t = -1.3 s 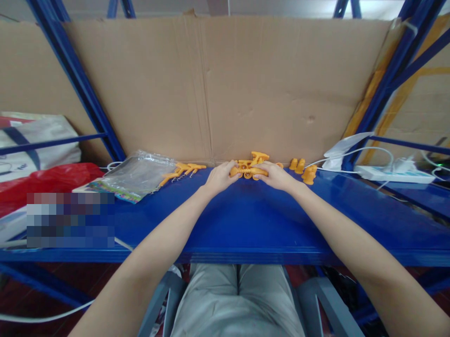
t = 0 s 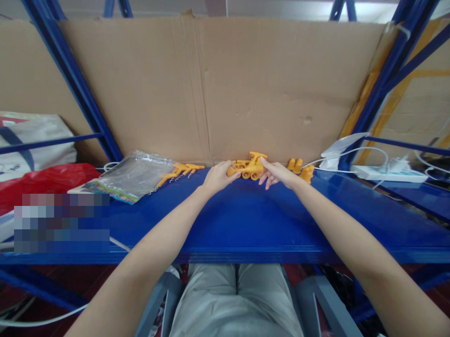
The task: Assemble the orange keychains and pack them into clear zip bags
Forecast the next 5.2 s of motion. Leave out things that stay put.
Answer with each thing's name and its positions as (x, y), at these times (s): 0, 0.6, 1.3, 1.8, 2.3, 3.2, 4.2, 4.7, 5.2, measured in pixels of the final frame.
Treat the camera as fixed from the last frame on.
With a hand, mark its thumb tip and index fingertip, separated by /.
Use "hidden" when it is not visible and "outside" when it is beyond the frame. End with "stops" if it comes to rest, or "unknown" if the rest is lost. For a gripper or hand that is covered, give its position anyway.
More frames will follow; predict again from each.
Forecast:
orange T-handle corkscrew: (233, 171) (234, 171) (235, 172) (234, 173) (237, 149) hidden hidden hidden hidden
orange plastic corkscrew sleeve: (255, 168) (255, 170) (255, 170) (253, 171) (248, 154) (235, 166) hidden hidden hidden
orange T-handle corkscrew: (187, 168) (187, 168) (187, 168) (187, 168) (185, 169) (183, 170) (196, 176) (203, 180) (206, 183)
left hand: (237, 173)/(234, 169) (238, 173)/(234, 169) (240, 174)/(235, 171) (239, 174)/(233, 170) (201, 173)/(194, 164) (194, 177)/(190, 173) (193, 168)/(197, 167) (201, 159)/(202, 159) (207, 174)/(205, 176)
right hand: (256, 159)/(256, 173) (257, 159)/(258, 178) (256, 159)/(257, 176) (256, 165)/(255, 166) (242, 156)/(243, 150) (236, 167)/(231, 163) (297, 162)/(295, 158) (304, 172)/(306, 167) (295, 178)/(299, 179)

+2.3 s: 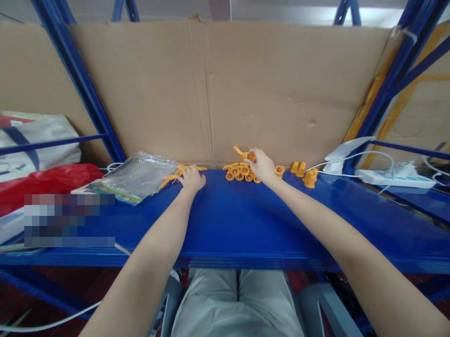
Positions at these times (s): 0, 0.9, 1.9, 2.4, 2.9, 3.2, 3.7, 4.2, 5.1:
orange plastic corkscrew sleeve: (251, 156) (238, 169) hidden hidden hidden hidden hidden hidden hidden
orange T-handle corkscrew: (189, 171) (186, 172) (199, 178) (206, 182) (209, 185) (209, 186) (206, 168) (212, 175) (231, 173)
orange plastic corkscrew sleeve: (309, 179) (309, 179) (308, 180) (311, 181) (306, 181) (295, 179) (290, 177) (288, 176) (264, 176)
left hand: (203, 175)/(197, 165) (196, 179)/(192, 174) (195, 170)/(199, 169) (204, 161)/(205, 161) (210, 176)/(207, 178) (210, 178)/(208, 179) (212, 165)/(214, 167) (212, 177)/(214, 178) (230, 173)/(231, 170)
right hand: (246, 159)/(246, 153) (239, 170)/(234, 165) (300, 166)/(299, 161) (308, 176)/(309, 171) (299, 182)/(302, 182) (290, 183)/(295, 184) (285, 182)/(288, 183) (285, 181)/(287, 180) (259, 179)/(256, 174)

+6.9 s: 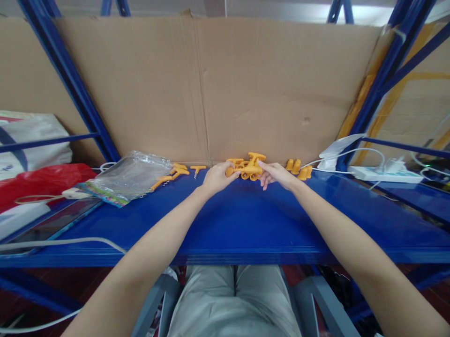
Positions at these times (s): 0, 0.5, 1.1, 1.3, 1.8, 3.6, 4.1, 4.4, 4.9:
orange T-handle corkscrew: (233, 171) (232, 172) (233, 158) (229, 151) hidden hidden hidden hidden hidden
orange plastic corkscrew sleeve: (252, 169) (251, 170) (253, 158) (246, 154) (223, 166) hidden hidden hidden hidden
orange T-handle corkscrew: (198, 168) (198, 168) (198, 168) (198, 168) (196, 168) (211, 180) (228, 183) (229, 177) (232, 176)
orange plastic corkscrew sleeve: (303, 174) (303, 174) (303, 174) (303, 174) (303, 174) (298, 175) (283, 172) (264, 175) (257, 175)
left hand: (238, 172)/(233, 170) (237, 172)/(232, 170) (208, 169)/(206, 163) (202, 176)/(200, 171) (200, 177)/(200, 175) (204, 183)/(209, 179) (220, 185)/(224, 183) (228, 182)/(229, 177) (233, 180)/(233, 173)
right hand: (255, 159)/(259, 176) (255, 169)/(253, 169) (255, 159)/(257, 155) (244, 159)/(245, 151) (221, 165)/(216, 164) (295, 171)/(295, 169) (281, 179)/(279, 175) (265, 180)/(260, 176) (255, 178)/(248, 173)

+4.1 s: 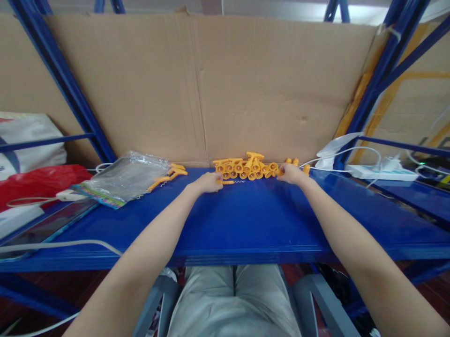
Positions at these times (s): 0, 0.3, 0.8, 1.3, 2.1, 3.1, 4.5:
orange T-handle corkscrew: (226, 183) (226, 177) (230, 176) stops
orange plastic corkscrew sleeve: (281, 171) (261, 175) (255, 175) (253, 172) (254, 172) (249, 172) (249, 173)
left hand: (218, 185)/(222, 183) (226, 182)/(227, 177) (231, 180)/(231, 173) (230, 178)/(230, 170) (235, 174)/(231, 170) stops
right hand: (279, 178)/(277, 174) (263, 180)/(258, 175) (253, 177)/(246, 173) (252, 175)/(245, 170) (250, 175)/(244, 170) (250, 173)/(252, 170) (249, 170)/(252, 174)

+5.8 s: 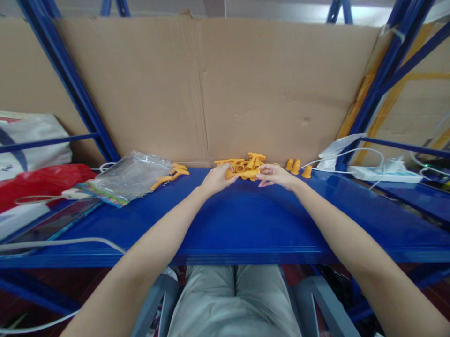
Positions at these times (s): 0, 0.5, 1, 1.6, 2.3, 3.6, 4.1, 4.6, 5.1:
orange T-handle corkscrew: (231, 174) (232, 174) (233, 174) (254, 155) (268, 156) hidden hidden hidden hidden
orange plastic corkscrew sleeve: (250, 173) (252, 173) (253, 172) (273, 156) (274, 163) (267, 162) stops
orange T-handle corkscrew: (180, 172) (180, 172) (180, 172) (180, 172) (180, 172) (184, 172) (185, 172) (193, 175) hidden
left hand: (236, 176)/(232, 172) (237, 175)/(232, 172) (236, 176)/(233, 171) (214, 163)/(213, 158) (203, 167)/(202, 165) (191, 178)/(183, 170) (187, 179)/(182, 173) (192, 175)/(193, 175) unknown
right hand: (253, 176)/(255, 172) (253, 164)/(258, 179) (255, 164)/(257, 175) (279, 151)/(278, 155) (269, 164)/(271, 158) (293, 165)/(293, 159) (295, 175)/(297, 165) (300, 172)/(302, 166) (305, 170)/(302, 166)

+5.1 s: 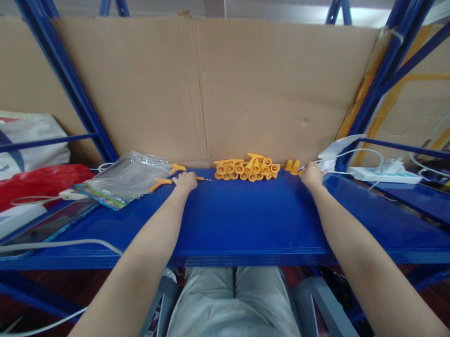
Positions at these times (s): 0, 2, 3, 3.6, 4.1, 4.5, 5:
orange T-handle corkscrew: hidden (201, 164) (203, 165) (203, 165) (203, 164) (207, 160) (228, 170)
orange plastic corkscrew sleeve: hidden (310, 169) hidden (307, 170) (305, 177) (299, 174) (279, 167)
right hand: (304, 171)/(301, 167) (311, 170)/(312, 168) unknown

